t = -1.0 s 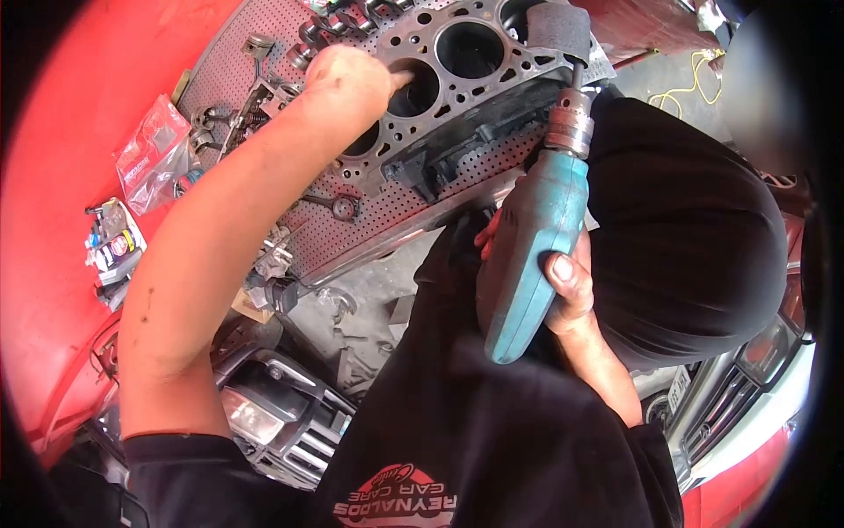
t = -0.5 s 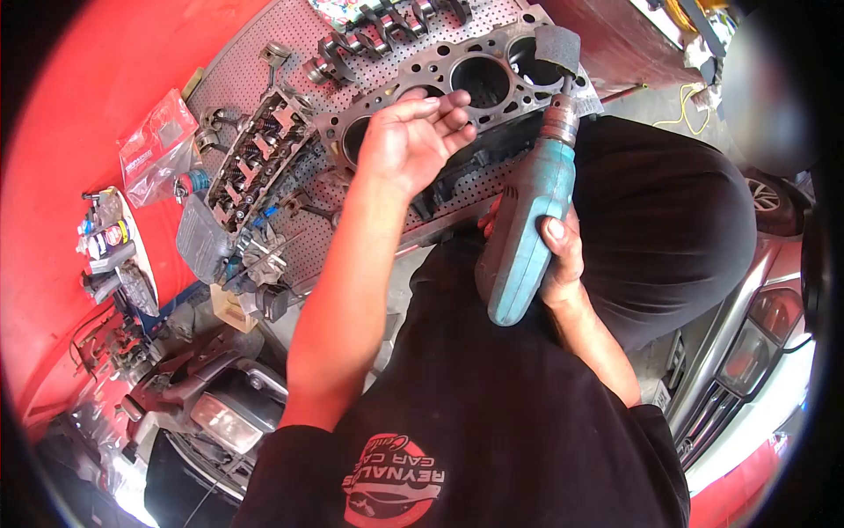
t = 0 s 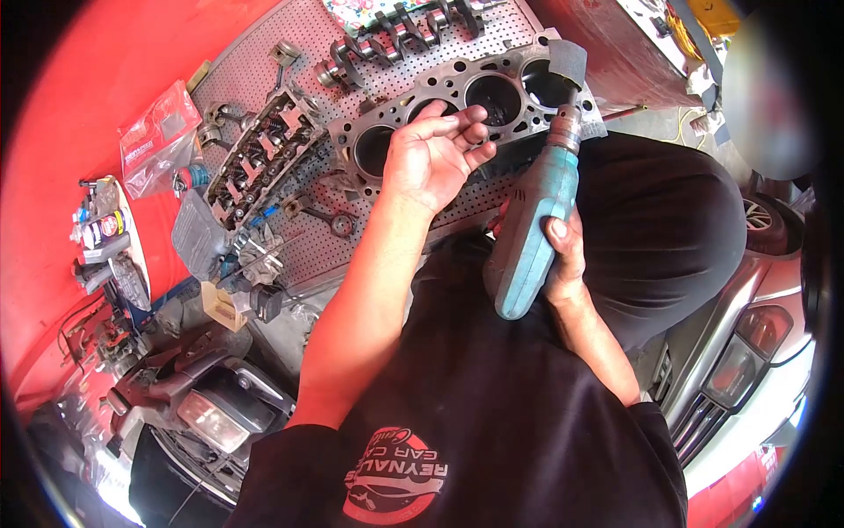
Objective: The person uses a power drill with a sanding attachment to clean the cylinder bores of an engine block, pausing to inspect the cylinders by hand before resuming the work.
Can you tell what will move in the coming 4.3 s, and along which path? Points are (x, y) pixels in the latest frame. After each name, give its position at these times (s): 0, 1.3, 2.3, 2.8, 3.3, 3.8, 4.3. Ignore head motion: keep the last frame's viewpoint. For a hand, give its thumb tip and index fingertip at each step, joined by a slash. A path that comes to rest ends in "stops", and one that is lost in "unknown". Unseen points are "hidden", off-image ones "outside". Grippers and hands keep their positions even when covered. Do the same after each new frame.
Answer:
teal power drill with sanding attachment: (538, 209) (229, 183) (377, 91) (376, 74) (391, 79) (379, 96) (367, 93)
left hand: (446, 117)/(451, 102) (198, 360)/(174, 279) (301, 155)/(300, 138) (308, 126)/(308, 114) (327, 139)/(323, 132) (311, 167)/(317, 156) (285, 179)/(286, 127)
right hand: (555, 220)/(524, 184) (251, 171)/(263, 178) (433, 69)/(364, 70) (436, 59)/(364, 70) (457, 67)/(380, 67) (440, 75)/(379, 80) (443, 72)/(371, 73)

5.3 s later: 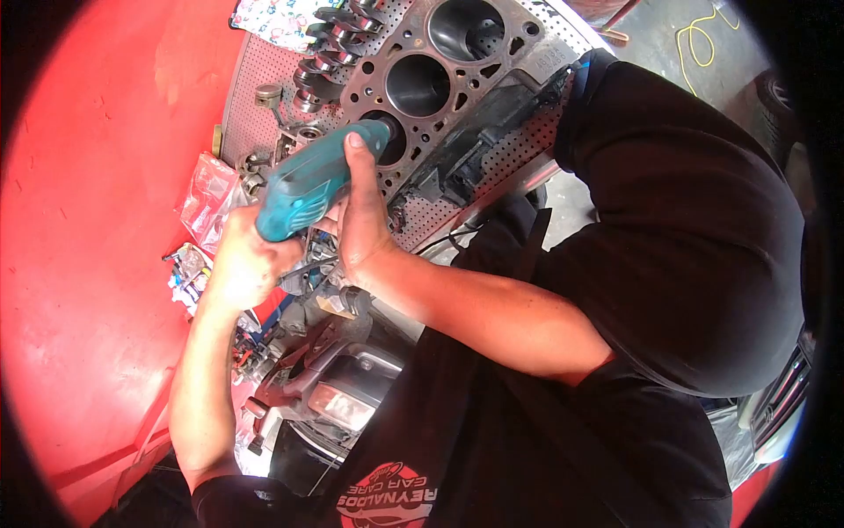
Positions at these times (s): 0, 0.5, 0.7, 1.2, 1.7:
teal power drill with sanding attachment: (320, 172) (312, 182) (266, 220) (249, 221) (250, 213)
left hand: (292, 249)/(291, 238) (285, 259)/(286, 249) (240, 306)/(244, 292) (226, 306)/(228, 289) (230, 302)/(233, 280)
right hand: (365, 135)/(303, 154) (348, 150)/(309, 165) (276, 200)/(275, 194) (254, 196)/(254, 198) (263, 183)/(254, 186)

